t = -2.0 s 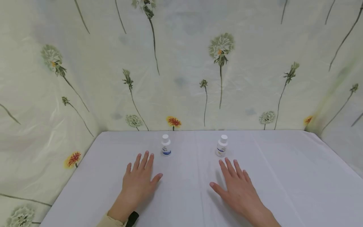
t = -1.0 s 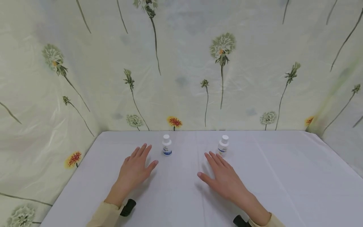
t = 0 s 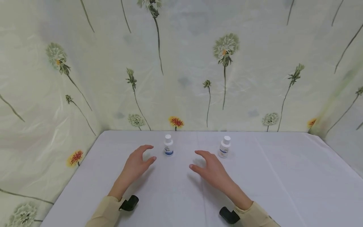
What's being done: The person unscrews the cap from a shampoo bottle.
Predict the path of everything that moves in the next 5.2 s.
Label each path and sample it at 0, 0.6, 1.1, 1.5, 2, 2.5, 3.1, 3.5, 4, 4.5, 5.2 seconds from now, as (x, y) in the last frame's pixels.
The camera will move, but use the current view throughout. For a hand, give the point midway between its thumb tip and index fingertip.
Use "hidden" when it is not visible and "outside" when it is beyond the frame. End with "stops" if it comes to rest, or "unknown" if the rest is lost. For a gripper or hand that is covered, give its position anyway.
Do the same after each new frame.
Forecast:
left hand: (162, 151) (162, 150) (164, 148) (165, 145) (168, 143) (170, 141) (173, 139) (174, 137) (176, 136) stops
right hand: (199, 157) (195, 154) (191, 151) (188, 149) (185, 146) (182, 147) (180, 147) (178, 145) stops

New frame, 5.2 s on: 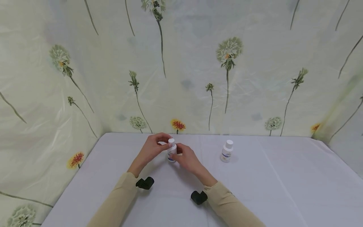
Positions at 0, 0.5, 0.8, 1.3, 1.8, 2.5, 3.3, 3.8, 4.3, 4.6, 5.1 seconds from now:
small white bottle with blue label: (172, 153) (174, 154) (175, 156) (179, 158) (186, 162) (192, 169) (196, 176) (200, 183) (203, 192) stops
white screw cap: (171, 141) (173, 142) (174, 144) (179, 145) (185, 150) (191, 156) (195, 163) (200, 170) (202, 180) stops
left hand: (180, 141) (182, 142) (183, 143) (186, 145) (193, 149) (200, 155) (204, 162) (208, 169) (211, 177) (212, 175) (212, 178)
right hand: (178, 150) (179, 151) (180, 153) (184, 156) (190, 159) (196, 165) (199, 172) (203, 178) (206, 186) stops

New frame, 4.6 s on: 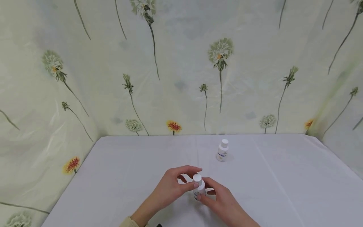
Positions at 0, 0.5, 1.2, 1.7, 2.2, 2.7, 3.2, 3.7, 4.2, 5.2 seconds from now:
left hand: (207, 174) (207, 178) (207, 180) (206, 182) (207, 182) (206, 179) (204, 177) (203, 179) (202, 178) (203, 176)

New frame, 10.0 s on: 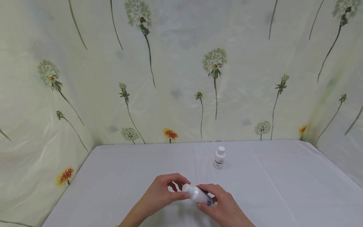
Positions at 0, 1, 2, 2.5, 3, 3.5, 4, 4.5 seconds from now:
small white bottle with blue label: (200, 196) (200, 196) (201, 193) (202, 192) (202, 191) (202, 189) (201, 183) (196, 176)
white screw cap: (187, 189) (187, 189) (182, 185) (181, 185) (182, 186) (178, 184) (174, 180) (168, 173)
left hand: (197, 186) (198, 187) (191, 184) (192, 182) (191, 184) (187, 183) (183, 179) (178, 171)
right hand: (202, 193) (202, 193) (204, 190) (204, 189) (204, 187) (205, 186) (205, 180) (201, 174)

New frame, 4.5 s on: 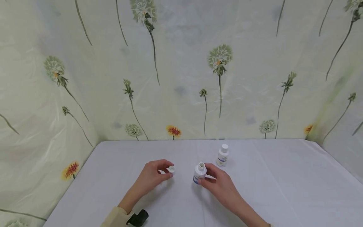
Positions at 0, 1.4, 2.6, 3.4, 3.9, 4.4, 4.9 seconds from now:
small white bottle with blue label: (199, 174) (182, 162) (176, 158) stops
white screw cap: (171, 170) (161, 163) (158, 162) stops
left hand: (181, 169) (170, 163) (167, 162) (162, 161) (163, 163) (171, 165) (178, 165)
right hand: (204, 171) (189, 158) (182, 155) (188, 157) (193, 160) (199, 166) (205, 168)

